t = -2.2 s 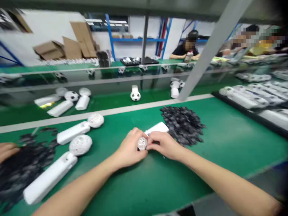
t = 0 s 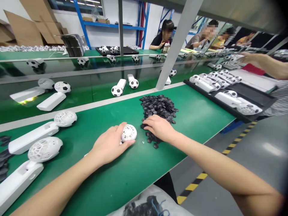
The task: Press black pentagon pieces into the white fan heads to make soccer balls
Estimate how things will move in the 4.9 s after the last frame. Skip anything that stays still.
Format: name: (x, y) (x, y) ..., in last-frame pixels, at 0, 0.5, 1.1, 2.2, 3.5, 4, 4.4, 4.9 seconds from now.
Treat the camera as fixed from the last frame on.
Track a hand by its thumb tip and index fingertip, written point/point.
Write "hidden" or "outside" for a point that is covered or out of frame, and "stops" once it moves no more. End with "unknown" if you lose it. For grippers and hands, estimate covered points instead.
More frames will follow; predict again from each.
white handheld fan with soccer ball head: (125, 135) (124, 135) (124, 137) (124, 135) (114, 133) (114, 134) (117, 133) (121, 128)
black pentagon piece: hidden (139, 126) (136, 134) hidden hidden hidden hidden hidden
left hand: (132, 140)/(126, 124) (132, 141)/(127, 123) (128, 146)/(128, 123) (134, 141)/(127, 127) (122, 143)/(128, 124) (132, 145)/(128, 128) (131, 150)/(130, 128) (123, 146)/(131, 126)
right hand: (145, 127)/(143, 125) (148, 126)/(143, 127) (138, 136)/(135, 137) (131, 140)/(129, 127) (132, 141)/(132, 140) (130, 141)/(131, 140) (141, 125)/(142, 125) (142, 127)/(140, 128)

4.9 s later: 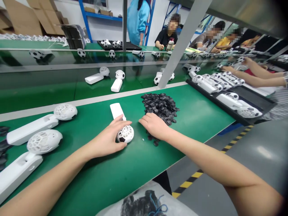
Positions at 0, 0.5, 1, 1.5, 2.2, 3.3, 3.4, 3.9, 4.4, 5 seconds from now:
white handheld fan with soccer ball head: (122, 124) (122, 124) (123, 123) (125, 124) (125, 122) (122, 114) (111, 95) (89, 73) stops
white handheld fan with soccer ball head: (97, 76) (97, 76) (97, 76) (97, 76) (97, 76) (97, 76) (97, 76) (138, 69) (130, 92) (125, 125)
left hand: (124, 142)/(132, 123) (132, 143)/(133, 128) (129, 140)/(132, 128) (125, 141)/(130, 127) (126, 138)/(127, 125) (115, 122)/(117, 116) (109, 106)/(109, 99) (131, 76)/(128, 73) (112, 104)/(106, 98) (132, 126)/(128, 111)
right hand: (142, 124)/(140, 125) (133, 137)/(130, 140) (145, 120)/(146, 121) (152, 126)/(150, 126) (127, 132)/(128, 133) (131, 124)/(134, 124) (146, 117)/(146, 117) (154, 128)/(155, 123) (161, 122)/(155, 121) (146, 126)/(145, 124)

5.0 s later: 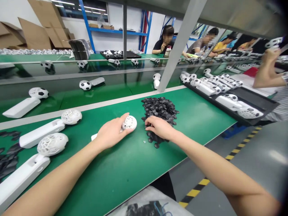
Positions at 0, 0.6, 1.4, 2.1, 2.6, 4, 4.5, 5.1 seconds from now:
white handheld fan with soccer ball head: (125, 125) (126, 136) (128, 136) (122, 132) (120, 132) (125, 129) (125, 127) (126, 126)
left hand: (133, 129)/(129, 115) (133, 143)/(132, 120) (132, 142)/(133, 126) (120, 133)/(135, 126) (126, 142)/(134, 126) (134, 147)/(136, 128) (135, 146)/(137, 131) (134, 143)/(135, 131)
right hand: (147, 129)/(146, 127) (137, 143)/(135, 144) (146, 131)/(145, 127) (149, 134)/(146, 134) (141, 139)/(135, 139) (148, 124)/(147, 125) (137, 141)/(136, 141) (134, 141)/(138, 139)

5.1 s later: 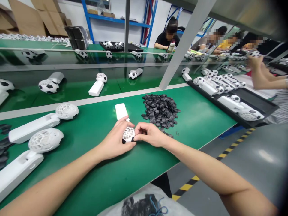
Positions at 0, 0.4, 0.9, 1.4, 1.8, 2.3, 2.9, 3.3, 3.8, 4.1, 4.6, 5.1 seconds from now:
white handheld fan with soccer ball head: (125, 123) (124, 121) (124, 123) (121, 122) (127, 125) (124, 122) (133, 118) (130, 105) (131, 81) stops
white handheld fan with soccer ball head: (45, 122) (45, 122) (45, 122) (45, 122) (45, 122) (45, 122) (45, 122) (45, 122) (53, 118) (96, 113) (122, 129) (123, 131)
left hand: (133, 142)/(135, 129) (133, 140)/(136, 131) (131, 144)/(135, 131) (120, 141)/(130, 125) (122, 139)/(128, 123) (126, 138)/(128, 124) (124, 134)/(129, 127) (124, 117)/(124, 107) (74, 114)/(67, 102) (115, 118)/(111, 101) (128, 135)/(127, 119) (128, 135)/(128, 119)
right hand: (133, 140)/(137, 137) (132, 138)/(137, 136) (142, 115)/(141, 115) (140, 120)/(138, 121) (131, 132)/(130, 133) (126, 132)/(127, 135) (124, 136)/(127, 131) (128, 129)/(129, 123) (156, 121)/(155, 123) (148, 124)/(148, 123) (153, 125)/(152, 124) (149, 123)/(149, 125)

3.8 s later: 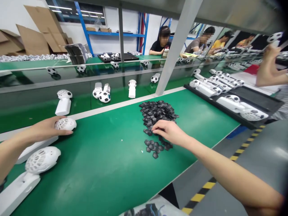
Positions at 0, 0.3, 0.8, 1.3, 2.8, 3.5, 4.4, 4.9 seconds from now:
white handheld fan with soccer ball head: (52, 135) (90, 130) (118, 144) (119, 145) (120, 144) (118, 147) (117, 146) (118, 145)
left hand: (73, 129)/(66, 117) (111, 132)/(107, 113) (125, 148)/(124, 130) (125, 148)/(125, 130) (133, 145)/(128, 131) (122, 147)/(130, 130) (129, 155)/(132, 132) (135, 153)/(133, 136)
right hand: (154, 130)/(152, 132) (147, 133)/(146, 132) (151, 134)/(150, 133) (147, 133)/(147, 134) (132, 144)/(129, 131) (147, 151)/(146, 149) (141, 148)/(136, 151) (134, 152)/(132, 137)

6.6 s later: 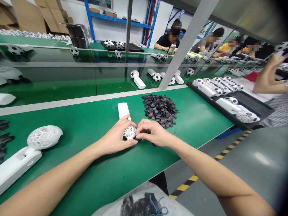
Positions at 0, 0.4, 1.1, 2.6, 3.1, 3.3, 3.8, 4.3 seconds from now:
white handheld fan with soccer ball head: (126, 122) (127, 121) (131, 122) (129, 100) (99, 64) stops
white handheld fan with soccer ball head: (8, 75) (8, 75) (8, 75) (8, 75) (40, 65) (62, 78) (104, 104) (129, 129)
left hand: (136, 142)/(138, 130) (133, 138)/(137, 129) (121, 137)/(133, 124) (127, 113)/(126, 102) (62, 65)/(64, 65) unknown
right hand: (137, 137)/(137, 137) (136, 134)/(139, 133) (147, 126)/(146, 128) (136, 122)/(138, 122) unknown

